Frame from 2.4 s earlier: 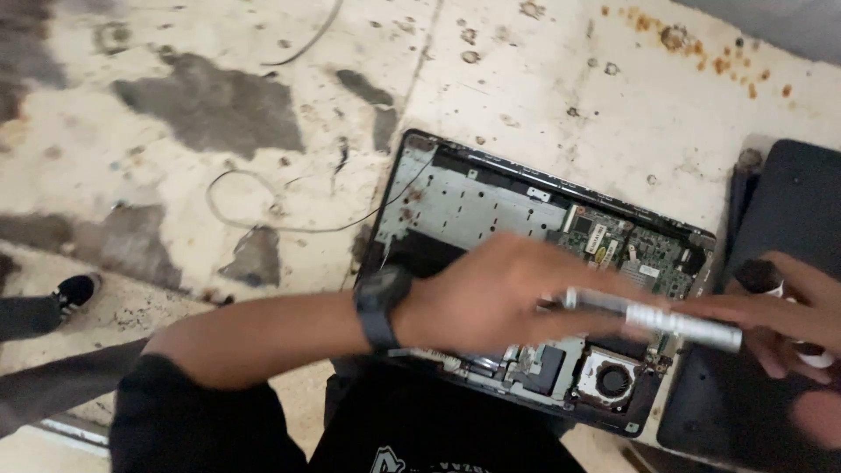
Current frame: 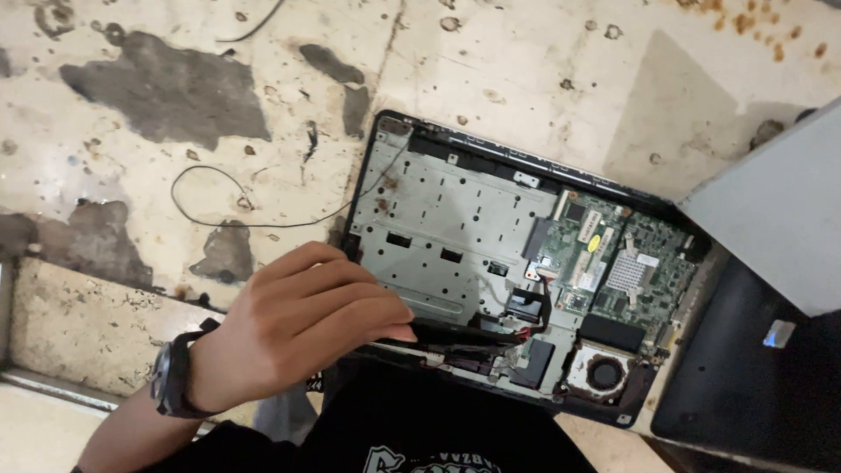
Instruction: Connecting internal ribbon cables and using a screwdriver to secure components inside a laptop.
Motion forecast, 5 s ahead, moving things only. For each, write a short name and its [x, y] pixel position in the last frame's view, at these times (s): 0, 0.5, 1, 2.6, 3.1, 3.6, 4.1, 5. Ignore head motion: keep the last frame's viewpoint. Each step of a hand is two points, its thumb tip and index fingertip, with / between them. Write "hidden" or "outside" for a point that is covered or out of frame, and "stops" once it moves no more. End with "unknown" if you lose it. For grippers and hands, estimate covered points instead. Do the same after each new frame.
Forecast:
silver optical drive: hidden hidden [803, 223] [714, 257] [684, 273] [683, 276] [682, 280] [684, 266]
black laptop battery: [427, 336] [423, 315] [437, 296] [423, 304] stops
black and white screwdriver: hidden hidden outside hidden [808, 261] [809, 265] [814, 271] [805, 275]
left hand: [408, 330]/[404, 312] [406, 293]/[412, 277] [449, 260]/[446, 230] [150, 211]/[168, 201] [170, 202]/[181, 203] [174, 201]/[185, 198] [169, 210]/[159, 195] [442, 266]/[449, 254]

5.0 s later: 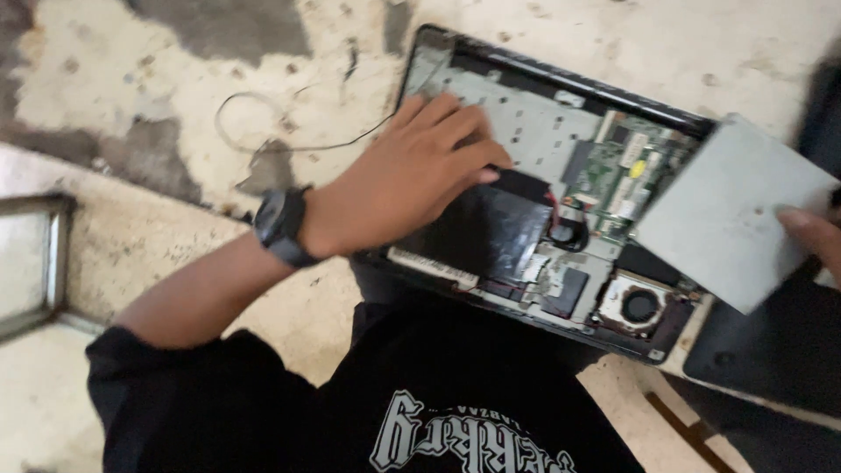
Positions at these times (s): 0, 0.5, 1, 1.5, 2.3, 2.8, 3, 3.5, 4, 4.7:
silver optical drive: [736, 213] [718, 211] [703, 211] [706, 209] [777, 226] [763, 209] [766, 221] [749, 210] [737, 225] [731, 243]
small metal bracket: [569, 97] [569, 97] [569, 97] hidden hidden hidden [750, 186] [747, 182] [748, 214] hidden
left hand: [488, 179]/[497, 164] [540, 132]/[546, 123] [586, 97]/[571, 99] [536, 72]/[559, 93] [711, 245]/[743, 239] [694, 242]/[718, 229] [695, 245]/[720, 235] [696, 240]/[719, 226] [717, 255]/[776, 200] [734, 272]/[762, 250]
right hand: [759, 207]/[796, 233] [780, 211]/[802, 233] [780, 212]/[818, 226] [792, 208]/[816, 217] [778, 280]/[829, 251] outside/[799, 173] outside [749, 280]/[735, 232] outside [795, 281]/[769, 263]

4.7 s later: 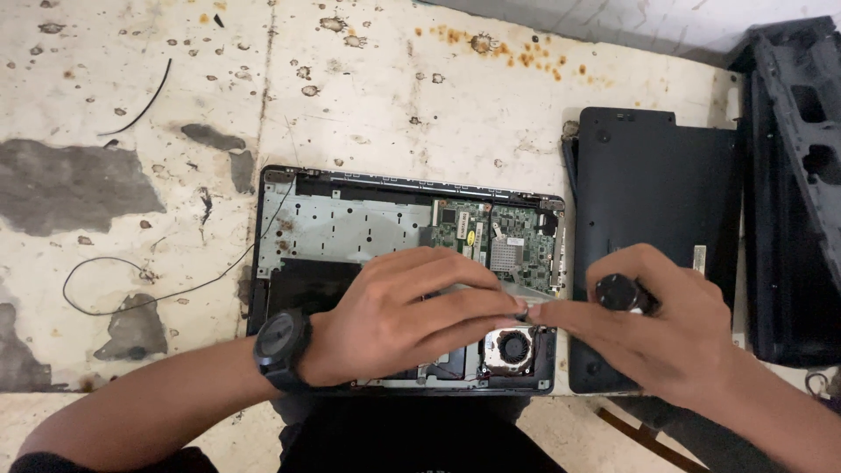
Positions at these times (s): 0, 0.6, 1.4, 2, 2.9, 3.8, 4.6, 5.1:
black and white screwdriver: [626, 297] [602, 313] [581, 261] [589, 246] [589, 245] [587, 245] [721, 260] [713, 297]
left hand: [507, 322]/[514, 303] [492, 310]/[509, 294] [487, 310]/[508, 294] [478, 310]/[504, 297] [476, 318]/[504, 304] [476, 314]/[511, 302] stops
right hand: [575, 306]/[546, 301] [537, 321]/[554, 290] [603, 295]/[535, 266] [558, 305]/[540, 272] [568, 310]/[532, 284] [563, 305]/[530, 280] [745, 262]/[689, 189] [681, 292]/[618, 298]

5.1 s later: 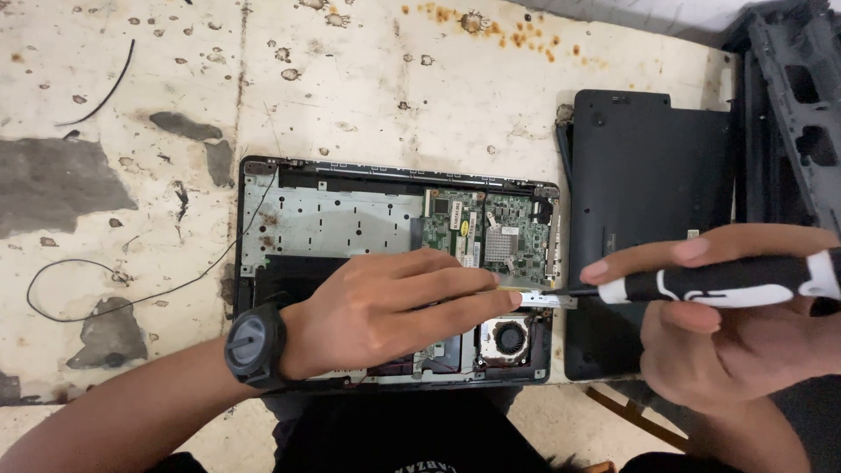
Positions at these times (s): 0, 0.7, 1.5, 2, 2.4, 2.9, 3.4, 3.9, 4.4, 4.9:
silver optical drive: [523, 294] [514, 291] [509, 299] [508, 303] [510, 301] [510, 294] [512, 298] [510, 298] [512, 319] [500, 314]
black and white screwdriver: [710, 284] [682, 316] [649, 329] [649, 329] [657, 331] [648, 350] [658, 346] [645, 340] [763, 260] [595, 274]
left hand: [473, 305]/[509, 294] [473, 308]/[508, 297] [481, 308]/[508, 299] [480, 309]/[508, 302] [483, 314]/[507, 300] [481, 309]/[508, 296] [476, 308]/[505, 295] [469, 301]/[505, 296] [492, 336]/[509, 303] [486, 352]/[503, 329]
right hand: [677, 279]/[613, 287] [669, 333]/[632, 278] [710, 340]/[609, 278] [695, 354]/[622, 300] [691, 356]/[657, 307] [690, 374]/[653, 319] [737, 365]/[583, 296] [719, 354]/[585, 301] [686, 312]/[626, 276] [540, 335]/[526, 313]

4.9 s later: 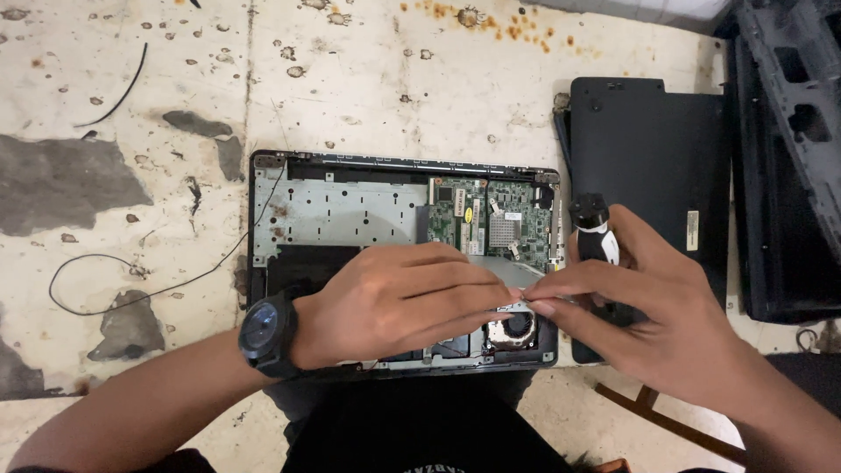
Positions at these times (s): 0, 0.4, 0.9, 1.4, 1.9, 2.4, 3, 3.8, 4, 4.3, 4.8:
silver optical drive: [506, 285] [512, 291] [508, 290] [500, 288] [483, 258] [492, 263] [448, 261] [452, 258] [451, 254] [472, 260] [496, 269]
black and white screwdriver: [595, 243] [650, 154] [467, 19] [474, 18] [594, 127] [583, 155] [634, 306] [615, 300] [584, 303] [700, 283] [687, 275]
small metal bracket: hidden hidden hidden hidden [472, 248] [502, 256] hidden hidden hidden [467, 256] hidden
left hand: [493, 319]/[509, 296] [492, 313]/[511, 284] [487, 305]/[505, 287] [491, 302]/[503, 273] [475, 275]/[478, 230] [467, 270]/[472, 244] [470, 275]/[462, 245] [470, 269]/[465, 242] [469, 265]/[467, 237] [478, 281]/[474, 242] [495, 287]/[507, 259]
right hand: [545, 306]/[531, 285] [615, 207]/[579, 152] [442, 40]/outside [454, 39]/outside [578, 147]/[662, 42] [564, 173]/[638, 83] [556, 310]/[564, 260] [599, 294]/[544, 254] [637, 305]/[523, 252] [643, 297]/[596, 246] [628, 269]/[663, 251]

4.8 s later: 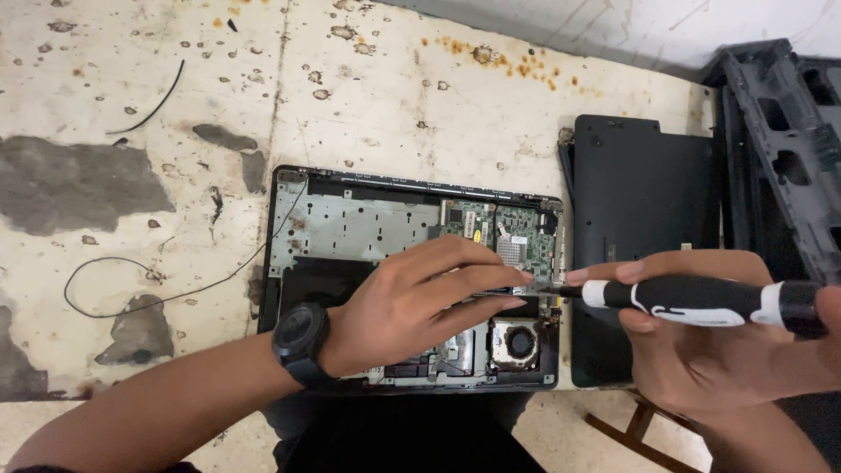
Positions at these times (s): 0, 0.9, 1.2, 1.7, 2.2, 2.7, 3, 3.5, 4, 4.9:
black and white screwdriver: [690, 301] [675, 283] [670, 281] [682, 291] [676, 301] [680, 303] [670, 302] [657, 308] [648, 310] [637, 306]
right hand: [634, 294]/[670, 279] [618, 304]/[758, 274] [618, 295]/[767, 269] [621, 288]/[656, 293] [595, 297]/[598, 283] [625, 296]/[741, 293] [742, 288]/[605, 285] [671, 308]/[601, 268] [722, 318]/[604, 277] [610, 335]/[632, 287]

